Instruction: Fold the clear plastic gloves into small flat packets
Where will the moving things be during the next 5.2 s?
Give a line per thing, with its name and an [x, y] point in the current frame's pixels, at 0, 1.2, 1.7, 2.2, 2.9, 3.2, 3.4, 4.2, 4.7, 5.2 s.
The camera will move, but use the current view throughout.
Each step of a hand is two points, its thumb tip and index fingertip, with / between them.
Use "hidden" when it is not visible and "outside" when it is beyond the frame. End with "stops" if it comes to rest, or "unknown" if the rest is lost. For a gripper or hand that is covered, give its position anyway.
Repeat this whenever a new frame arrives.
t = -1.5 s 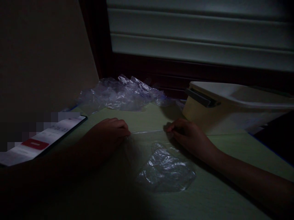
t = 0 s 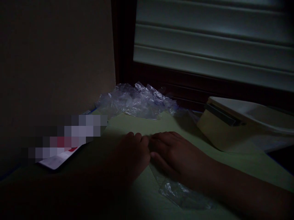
clear plastic glove: [177, 186] [182, 173] [186, 175] [188, 170] [187, 169] [186, 170] [187, 170] [190, 176] [192, 177] [189, 177]
right hand: [152, 155]/[150, 153] [198, 144]/[191, 142] [196, 146]/[196, 150] [208, 142]/[206, 146] [201, 148]/[199, 148] [199, 152]/[197, 147] [199, 154]/[197, 145] [208, 158]/[205, 161] [211, 160]/[197, 161] [210, 170]/[196, 160]

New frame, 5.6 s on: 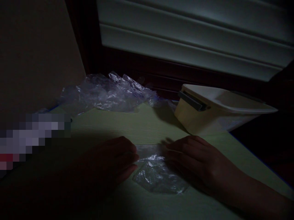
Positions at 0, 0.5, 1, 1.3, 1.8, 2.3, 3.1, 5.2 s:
clear plastic glove: [157, 169] [156, 171] [156, 175] [156, 177] [156, 177] [155, 178] [152, 179] [154, 159]
left hand: [134, 161]/[136, 167] [134, 160]/[134, 171] [136, 162]/[130, 174] [139, 170]/[135, 173] [143, 166]/[135, 176] [142, 171]/[134, 178] [134, 173]/[133, 180] [129, 155]/[133, 162]
right hand: [173, 161]/[166, 159] [176, 168]/[172, 171] [175, 175]/[171, 177] [172, 177]/[166, 177] [174, 176]/[165, 174] [175, 182]/[165, 179] outside/[150, 163] [174, 152]/[173, 153]

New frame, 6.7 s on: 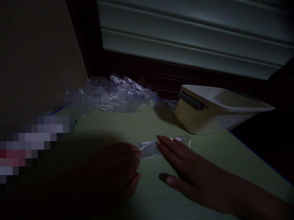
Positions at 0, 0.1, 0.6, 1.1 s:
right hand: [163, 180]/[155, 146] [164, 176]/[155, 142] [150, 198]/[143, 152] [166, 173]/[158, 143]

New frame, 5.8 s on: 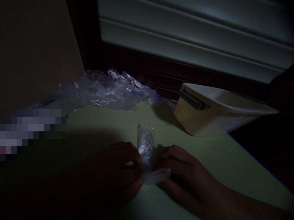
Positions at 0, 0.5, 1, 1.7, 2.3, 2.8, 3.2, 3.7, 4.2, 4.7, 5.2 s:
clear plastic glove: [148, 156] [150, 155] [149, 151] [151, 149] [152, 151] [150, 153] [150, 151] [147, 159] [147, 158] [141, 166] [135, 163]
right hand: [156, 177]/[152, 181] [161, 166]/[162, 164] [162, 162]/[165, 159] [161, 168]/[148, 163] [161, 178]/[150, 162] [162, 179]/[151, 161] [162, 168]/[152, 169] [156, 181]/[146, 165] [159, 180]/[152, 159] [157, 192]/[145, 176] [151, 193]/[137, 167]

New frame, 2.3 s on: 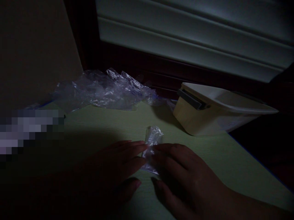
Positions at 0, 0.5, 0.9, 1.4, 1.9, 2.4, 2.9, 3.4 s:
clear plastic glove: [151, 152] [149, 154] [149, 151] [146, 160] [146, 159] [139, 167] [134, 164] [136, 159]
left hand: [137, 180]/[150, 162] [131, 181]/[145, 158] [132, 172]/[148, 156] [130, 162]/[141, 167] [133, 158]/[142, 150] [131, 157]/[144, 139] [130, 156]/[138, 146] [132, 153]/[136, 152]
right hand: [160, 179]/[149, 163] [161, 180]/[149, 162] [160, 168]/[151, 170] [155, 182]/[145, 166] [158, 181]/[151, 160] [155, 193]/[143, 177] [149, 195]/[136, 168] [149, 205]/[136, 167]

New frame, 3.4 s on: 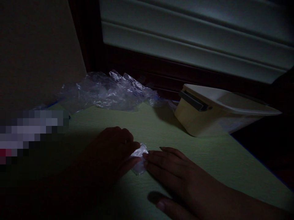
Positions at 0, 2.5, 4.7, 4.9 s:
clear plastic glove: [139, 159] [155, 177] [179, 127] [224, 82]
right hand: [152, 205]/[139, 167] [173, 186]/[162, 182] [204, 128]/[200, 126] [242, 84]/[246, 82]

